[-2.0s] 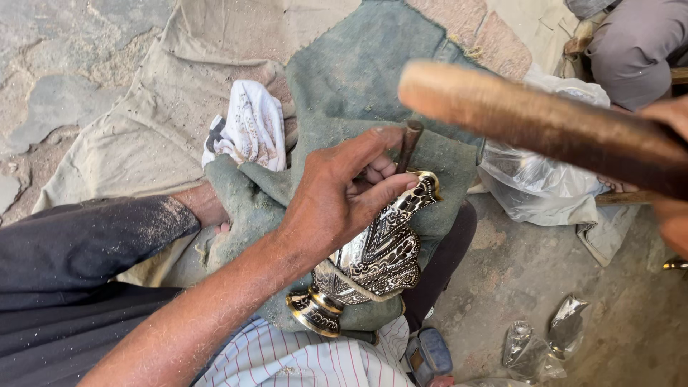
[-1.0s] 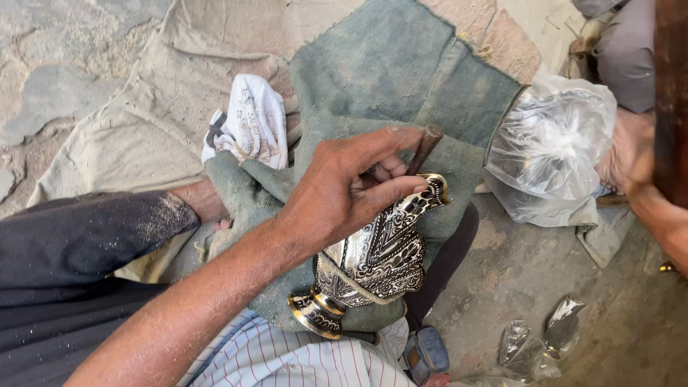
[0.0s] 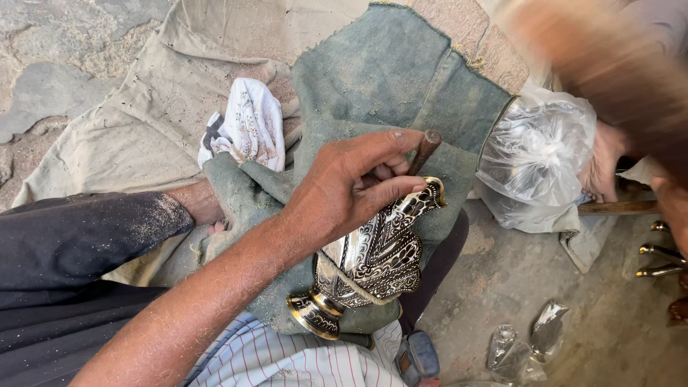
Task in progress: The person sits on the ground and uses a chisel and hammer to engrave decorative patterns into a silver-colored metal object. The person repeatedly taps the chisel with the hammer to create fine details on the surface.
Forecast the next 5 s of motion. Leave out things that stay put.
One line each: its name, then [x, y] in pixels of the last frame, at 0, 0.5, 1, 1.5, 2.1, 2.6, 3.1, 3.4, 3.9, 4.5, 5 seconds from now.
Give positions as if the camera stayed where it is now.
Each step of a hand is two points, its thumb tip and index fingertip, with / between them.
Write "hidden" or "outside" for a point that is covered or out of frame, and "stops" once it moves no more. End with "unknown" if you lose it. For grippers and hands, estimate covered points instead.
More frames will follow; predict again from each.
wooden mallet stick: [618, 86] [575, 96] [603, 173] [642, 281] [614, 262] [524, 231] [501, 234] [514, 231] [580, 238] [546, 226] [580, 228]
metal chisel: [420, 157] [414, 151] [444, 183] [457, 199] [455, 195] [462, 204] [453, 198] [462, 196] stops
left hand: [423, 188]/[428, 139] [419, 184]/[419, 142] [431, 208]/[449, 162] [441, 218]/[472, 178] [456, 218]/[457, 190] [454, 214]/[471, 188] [450, 211]/[470, 183] [452, 210]/[477, 183] stops
right hand: [623, 170]/[638, 162] [628, 160]/[643, 152] [633, 215]/[649, 213] [609, 247]/[630, 248] [558, 268]/[591, 242] [526, 280]/[555, 251] [524, 277]/[552, 262] [525, 276]/[545, 263] [525, 277]/[545, 264] [514, 274]/[527, 266] [521, 273]/[533, 268]

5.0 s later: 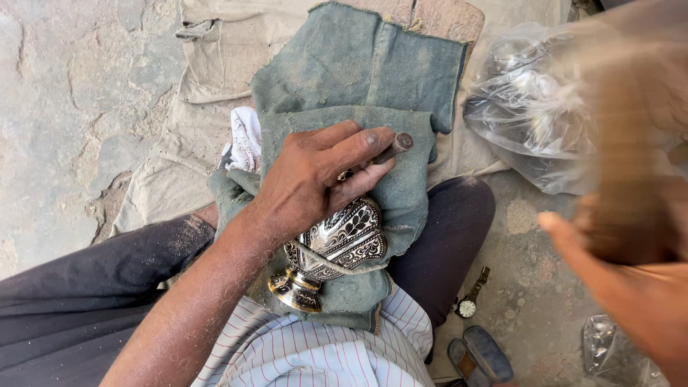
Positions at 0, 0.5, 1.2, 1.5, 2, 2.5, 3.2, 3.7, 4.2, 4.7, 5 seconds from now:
wooden mallet stick: [626, 156] [532, 180] [520, 188] [565, 213] [563, 244] [582, 282] [503, 255] [551, 276] [576, 325] [510, 264] [529, 266]
metal chisel: [387, 153] [391, 150] [405, 156] [428, 154] [436, 173] [442, 180] [437, 181] [434, 185] [437, 194] [429, 195] [437, 180]
left hand: [389, 168]/[394, 138] [393, 167]/[395, 137] [397, 173]/[410, 144] [416, 172]/[435, 139] [399, 161]/[445, 151] [409, 169]/[457, 158] [415, 160]/[457, 160] [412, 163]/[455, 168] [422, 175]/[462, 182] [415, 171]/[455, 179] [413, 154]/[466, 160]
right hand: [556, 234]/[574, 225] [565, 240]/[583, 229] [532, 248]/[557, 236] [491, 253]/[511, 227] [464, 290]/[493, 268] [481, 298]/[510, 280] [463, 280]/[487, 275] [459, 281]/[479, 275] [461, 286]/[483, 280] [459, 278]/[485, 275] [459, 282]/[479, 277]

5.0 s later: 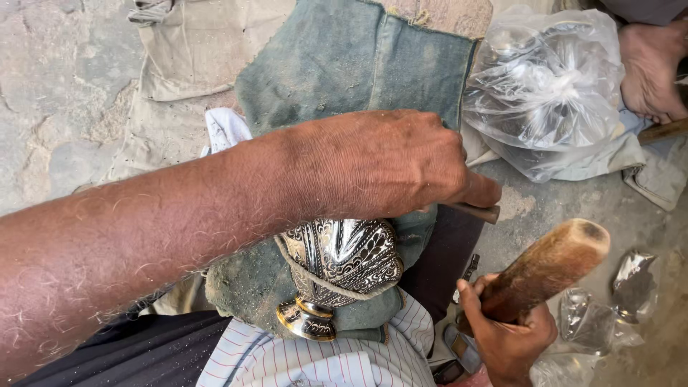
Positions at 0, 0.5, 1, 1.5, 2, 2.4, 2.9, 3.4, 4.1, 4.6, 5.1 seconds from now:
wooden mallet stick: [537, 274] [516, 261] [503, 242] [560, 274] [497, 242] [568, 265] [566, 234] [503, 203] [569, 215] [590, 157] [488, 163]
metal chisel: [473, 210] [464, 226] [424, 199] [434, 225] [438, 227] [442, 222] [438, 224] [436, 219] [432, 220] [398, 189] [402, 190]
left hand: [449, 182]/[501, 189] [449, 197]/[475, 203] [411, 230]/[430, 188] [424, 242]/[460, 210] [424, 245]/[458, 211] [423, 244]/[454, 206] [426, 246]/[456, 205] [426, 241]/[459, 200] [423, 241]/[452, 203] [401, 219]/[389, 191] [405, 222]/[403, 183]
right hand: [469, 289]/[489, 285] [465, 286]/[476, 280] [476, 277]/[489, 249] [499, 273]/[524, 263] [497, 269]/[507, 256] [509, 263]/[523, 248] [499, 256]/[513, 242] [498, 256]/[508, 243] [519, 259]/[526, 246] [543, 219]/[550, 217] [532, 217]/[532, 207]

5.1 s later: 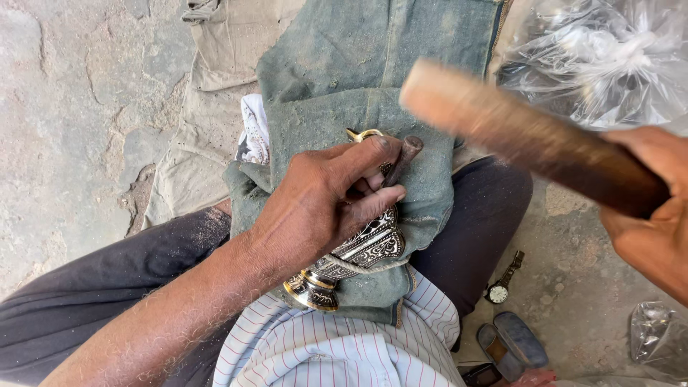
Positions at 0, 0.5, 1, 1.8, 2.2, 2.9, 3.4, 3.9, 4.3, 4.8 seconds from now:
wooden mallet stick: [537, 142] [632, 110] [588, 124] [662, 194] [647, 243] [563, 124] [535, 146] [630, 117] [589, 128] [636, 121]
metal chisel: [399, 164] [403, 161] [409, 162] [401, 160] [407, 164] [394, 169] [395, 173] [401, 171] [401, 172] [401, 180]
left hand: [402, 199]/[400, 157] [403, 194]/[407, 149] [404, 195]/[413, 146] [405, 194]/[393, 165] [403, 205]/[399, 165] [397, 202]/[400, 151] [396, 205]/[400, 156] [399, 202]/[407, 154] [400, 202]/[410, 156] [397, 208]/[405, 163]
right hand: [592, 205]/[593, 193] [589, 191]/[591, 176] [596, 203]/[591, 193] [614, 210]/[617, 194] [605, 209]/[601, 190] [620, 210]/[611, 177] [606, 210]/[596, 176] [595, 207]/[589, 184] [589, 205]/[580, 203] [617, 204]/[609, 194]

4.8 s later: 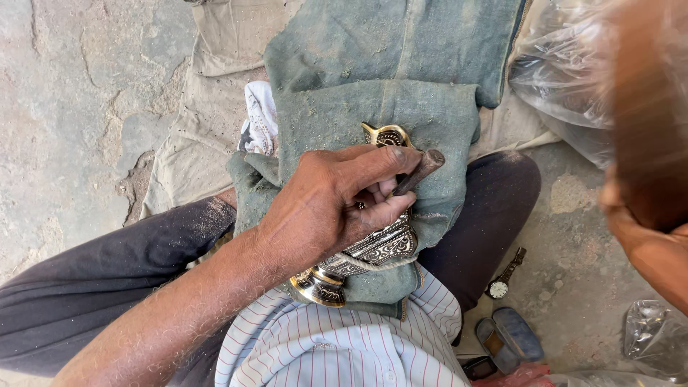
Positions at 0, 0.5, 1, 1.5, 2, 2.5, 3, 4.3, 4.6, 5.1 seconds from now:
wooden mallet stick: [650, 118] [666, 210] [530, 171] [554, 146] [650, 135] [549, 171] [547, 162] [529, 194] [654, 150] [645, 151]
metal chisel: [415, 176] [398, 176] [395, 183] [403, 181] [410, 184] [415, 184] [412, 187] [428, 197] [408, 166] [432, 171]
left hand: [410, 205]/[420, 159] [406, 213]/[392, 188] [401, 214]/[399, 170] [408, 211]/[411, 166] [410, 211]/[417, 166] [413, 212]/[424, 168] [413, 213]/[420, 173] [420, 217]/[431, 181] [413, 196]/[390, 179] [427, 208]/[431, 165]
right hand: [627, 203]/[618, 192] [614, 205]/[602, 189] [614, 210]/[597, 186] [597, 206]/[594, 195] [601, 214]/[593, 179] [606, 231]/[600, 202] [594, 230]/[598, 222] [569, 229]/[575, 211] [595, 213]/[609, 213] [593, 204]/[609, 201]

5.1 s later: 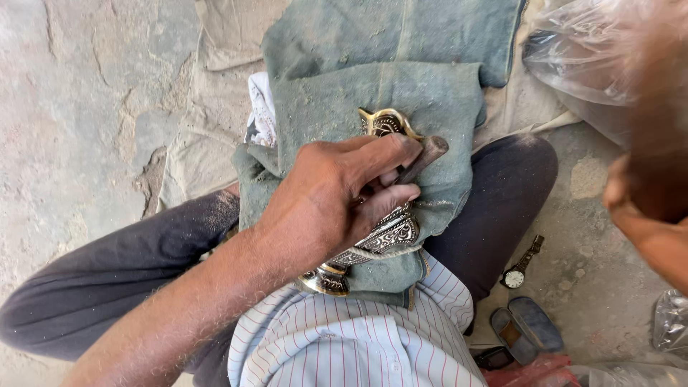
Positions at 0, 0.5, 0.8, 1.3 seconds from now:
wooden mallet stick: [661, 129] [661, 195] [677, 165] [505, 120]
metal chisel: [419, 161] [409, 151] [411, 152] [382, 152]
left hand: [416, 199]/[417, 155] [408, 187]/[413, 138] [413, 182]/[412, 143] [371, 190]/[376, 143]
right hand: [606, 189]/[622, 185] [610, 186]/[629, 192] [590, 175]/[608, 157] [569, 200]/[581, 165]

